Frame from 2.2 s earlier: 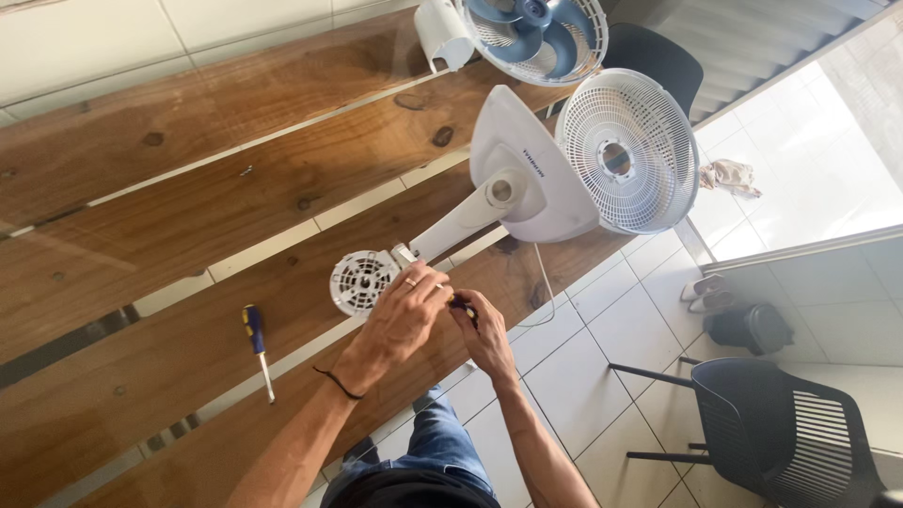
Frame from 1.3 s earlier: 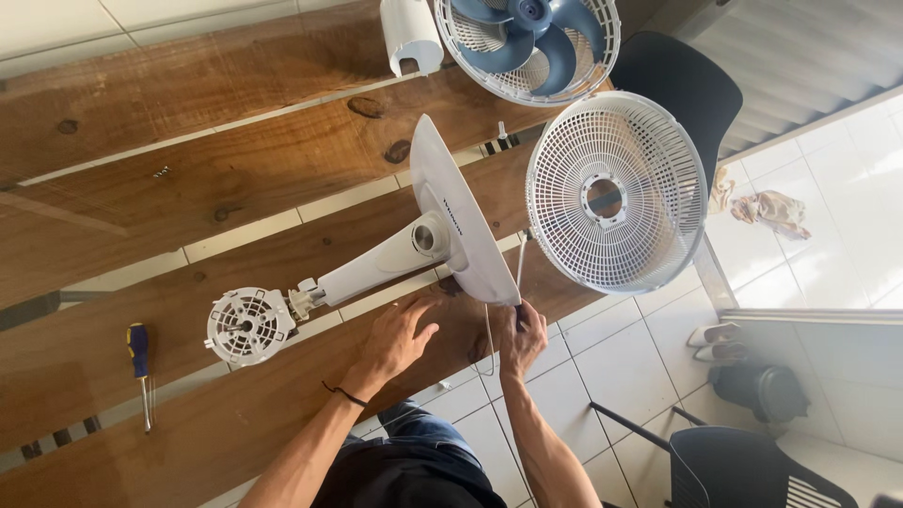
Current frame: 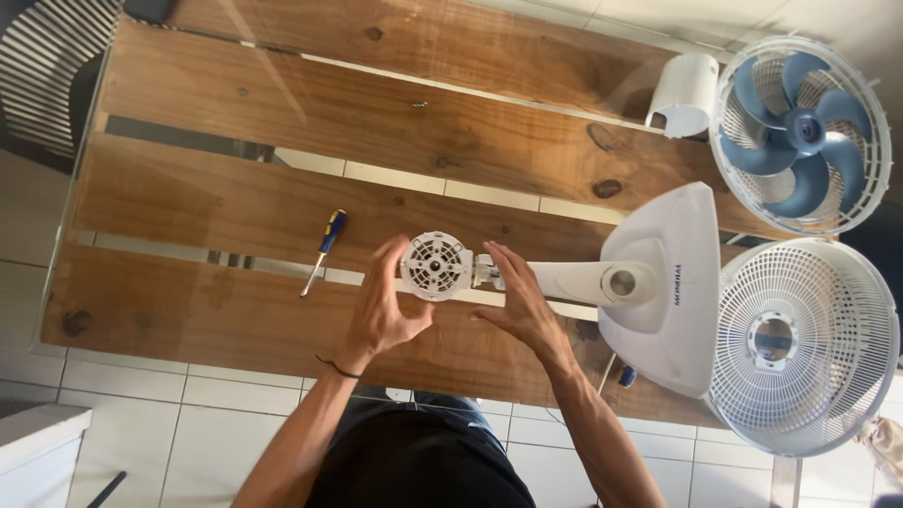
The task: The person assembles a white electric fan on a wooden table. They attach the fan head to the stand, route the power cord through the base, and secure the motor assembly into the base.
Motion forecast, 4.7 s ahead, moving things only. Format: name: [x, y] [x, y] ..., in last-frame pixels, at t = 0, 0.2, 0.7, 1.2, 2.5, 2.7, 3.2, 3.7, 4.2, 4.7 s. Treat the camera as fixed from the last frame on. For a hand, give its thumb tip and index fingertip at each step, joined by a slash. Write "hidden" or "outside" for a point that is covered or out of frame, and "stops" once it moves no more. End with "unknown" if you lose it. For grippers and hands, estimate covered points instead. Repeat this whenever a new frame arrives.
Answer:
round white perforated motor cover: [435, 265] [434, 265] [430, 242] [413, 111] [376, 102] [379, 105] [379, 102] [385, 108] [388, 103] [407, 94]
small metal screws: [419, 104] [419, 104] [419, 104] [419, 104] hidden hidden [432, 90] [439, 115] hidden hidden
left hand: [430, 309]/[397, 255] [431, 307]/[411, 227] [421, 295]/[409, 200] [407, 162]/[395, 77] [376, 148]/[360, 84] [378, 151]/[364, 86] [379, 147]/[367, 86] [383, 155]/[373, 92] [386, 149]/[374, 87] [409, 139]/[392, 77]
right hand: [475, 320]/[487, 244] [446, 311]/[458, 237] [438, 294]/[466, 220] [420, 157]/[446, 90] [423, 104]/[417, 98] [422, 103]/[419, 98] [439, 91]/[434, 88] [451, 109]/[437, 106] [513, 19]/[523, 26] [499, 48]/[494, 54]

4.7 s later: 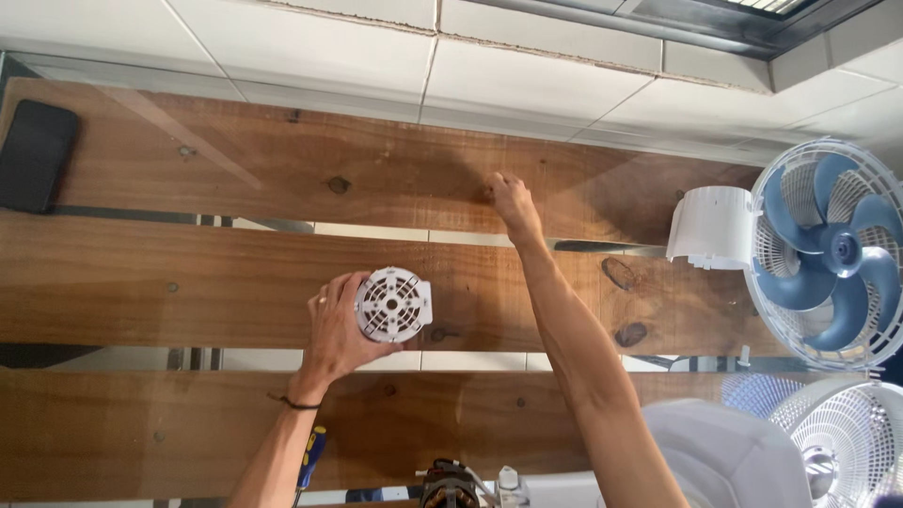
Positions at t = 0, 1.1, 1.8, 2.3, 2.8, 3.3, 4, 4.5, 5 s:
white fan stand with base, motor and cord: [705, 466] [705, 466] [705, 466] [705, 466] [705, 466] [705, 466] [705, 466] [705, 466] [686, 459]
round white perforated motor cover: [392, 305] [676, 312] [690, 289] [688, 277] [695, 280] [694, 280] [715, 279] stops
left hand: [402, 352]/[367, 273] [652, 369]/[669, 269] [665, 325]/[681, 256] [655, 315]/[680, 275] [678, 323]/[687, 280] [675, 320]/[689, 279] [698, 328]/[709, 287] [661, 507]/[659, 463] outside/[684, 453]
right hand: [491, 181]/[483, 185] [837, 313]/[811, 305] [731, 280]/[728, 270] [736, 272]/[731, 267] [722, 277]/[726, 257] [718, 281]/[723, 255] [823, 359]/[840, 333] outside outside

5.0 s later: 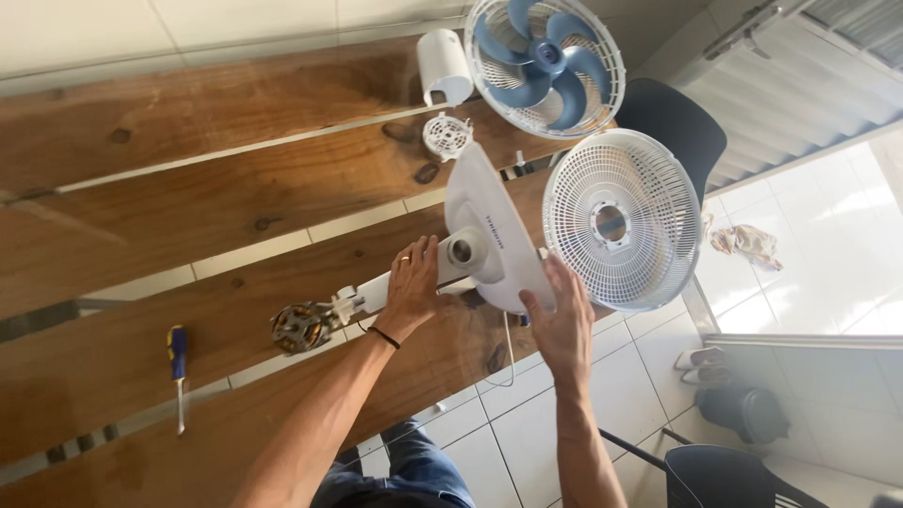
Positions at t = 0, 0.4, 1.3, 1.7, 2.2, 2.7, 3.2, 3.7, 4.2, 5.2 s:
white fan stand with base, motor and cord: [460, 254] [441, 249] [263, 258] [258, 241] [265, 235] [262, 233] [249, 222] [246, 219] [243, 225] [238, 217]
left hand: [456, 307]/[432, 238] [433, 274]/[427, 239] [127, 300]/[149, 277] [19, 180]/outside [120, 117]/[111, 117] [106, 104]/[114, 104] [115, 232]/[18, 168] [109, 233]/[47, 188] [107, 233]/[49, 188] [102, 235]/[53, 220]
right hand: [522, 293]/[549, 257] [493, 303]/[504, 280] [323, 307]/[235, 200] [320, 290]/[246, 189] [325, 285]/[236, 178] [190, 187]/[123, 171] [195, 160]/[126, 156] [255, 298]/[182, 314] [296, 182]/[268, 161] [217, 319]/[57, 155]

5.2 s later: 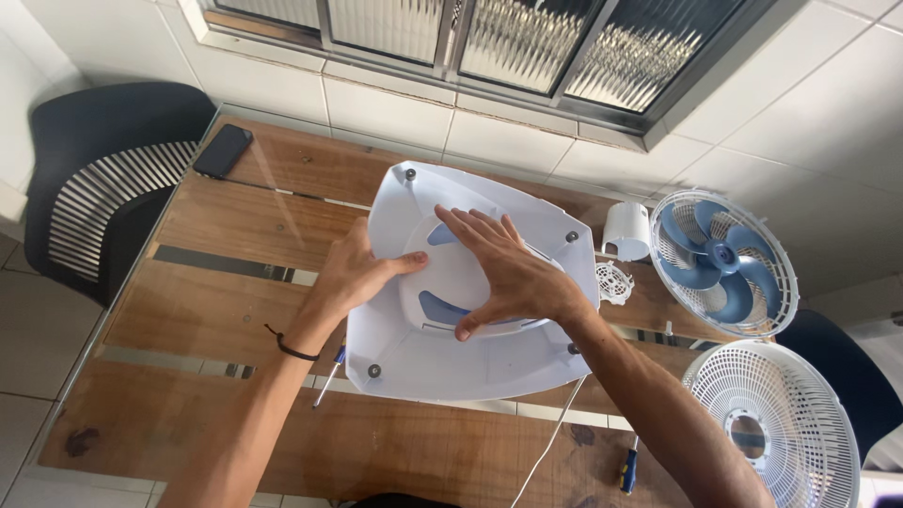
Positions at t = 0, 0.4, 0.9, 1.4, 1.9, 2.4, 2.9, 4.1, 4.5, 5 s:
white fan stand with base, motor and cord: [468, 282] [465, 276] [476, 237] [505, 254] [509, 287] [505, 287] [500, 289] stops
left hand: [426, 260]/[390, 235] [417, 253]/[381, 226] [421, 273]/[398, 237] [426, 272]/[404, 205] [427, 241]/[461, 192] [404, 257]/[396, 254] [432, 334]/[427, 308] [424, 249]/[427, 260] [425, 245]/[429, 259] [423, 241]/[422, 251]
right hand: [459, 350]/[442, 208] [488, 281]/[492, 211] [518, 247]/[541, 222] [521, 285]/[550, 279] [514, 371]/[460, 260] [469, 337]/[448, 237] [455, 320]/[456, 219] [453, 311]/[451, 233] stops

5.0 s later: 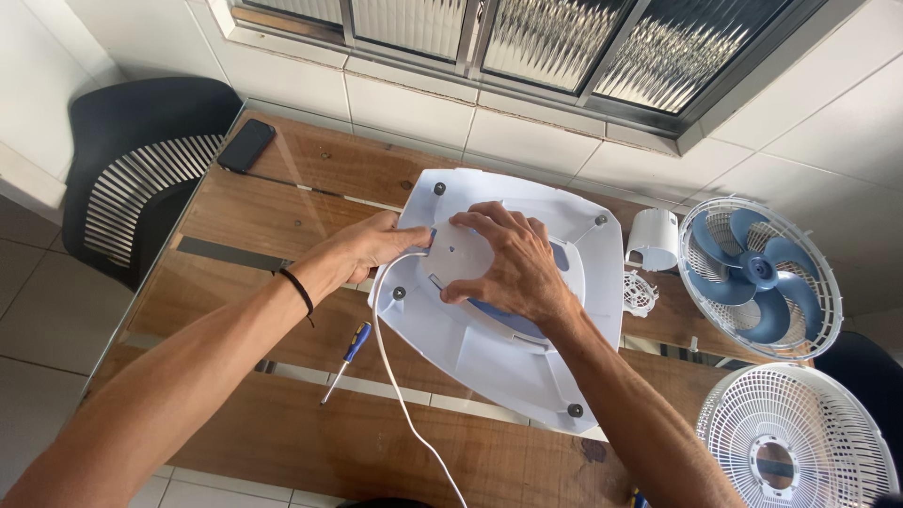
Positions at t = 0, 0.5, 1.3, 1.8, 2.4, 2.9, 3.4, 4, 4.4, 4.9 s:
white fan stand with base, motor and cord: [504, 294] [499, 288] [503, 277] [510, 271] [504, 282] [496, 277] [495, 281] [493, 282] [485, 282] [494, 284]
left hand: [431, 235]/[430, 246] [428, 235]/[429, 243] [431, 236]/[430, 251] [453, 236]/[427, 159] [526, 350]/[547, 230] [518, 345]/[548, 230] [513, 345]/[539, 236] [511, 356]/[539, 238] [507, 353]/[543, 232] [513, 355]/[543, 242]
right hand: [451, 307]/[456, 227] [448, 305]/[451, 226] [567, 284]/[579, 230] [540, 348]/[556, 228] [556, 300]/[573, 237] [607, 277]/[572, 275] [564, 297]/[585, 275] [563, 304]/[587, 275] [557, 309]/[581, 277] [564, 306]/[586, 280]

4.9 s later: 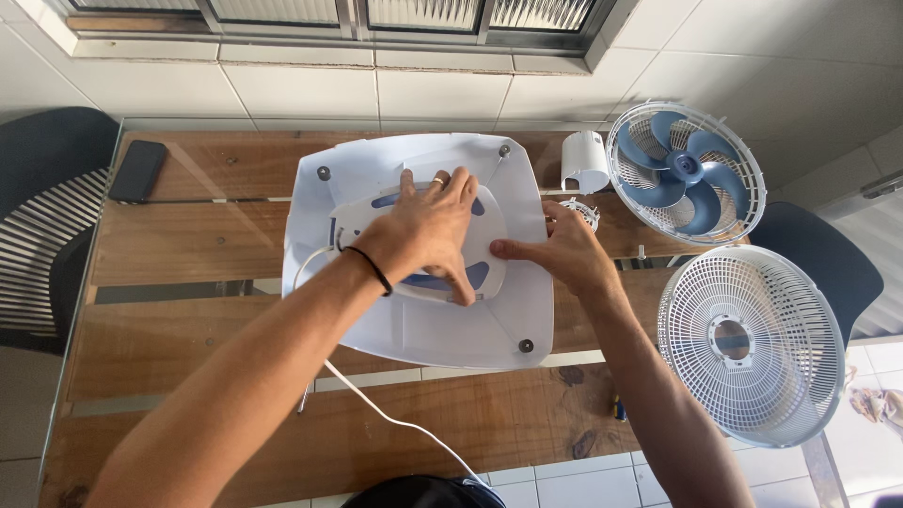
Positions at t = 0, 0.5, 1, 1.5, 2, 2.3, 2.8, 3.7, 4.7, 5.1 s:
left hand: [456, 315]/[458, 194] [377, 211]/[373, 146] [332, 238]/[338, 232] [339, 244]/[349, 248] [337, 246]/[344, 254] [334, 239]/[338, 254] [338, 242]/[335, 252] [323, 253]/[337, 253] [322, 245]/[322, 248] [323, 240]/[332, 249]
right hand: [492, 252]/[510, 219] [490, 246]/[523, 201] [477, 240]/[518, 166] [392, 303]/[345, 202] [376, 291]/[340, 208] [376, 299]/[349, 207] [374, 291]/[348, 219] [404, 283]/[364, 187] [460, 245]/[431, 153] [505, 232]/[495, 240]

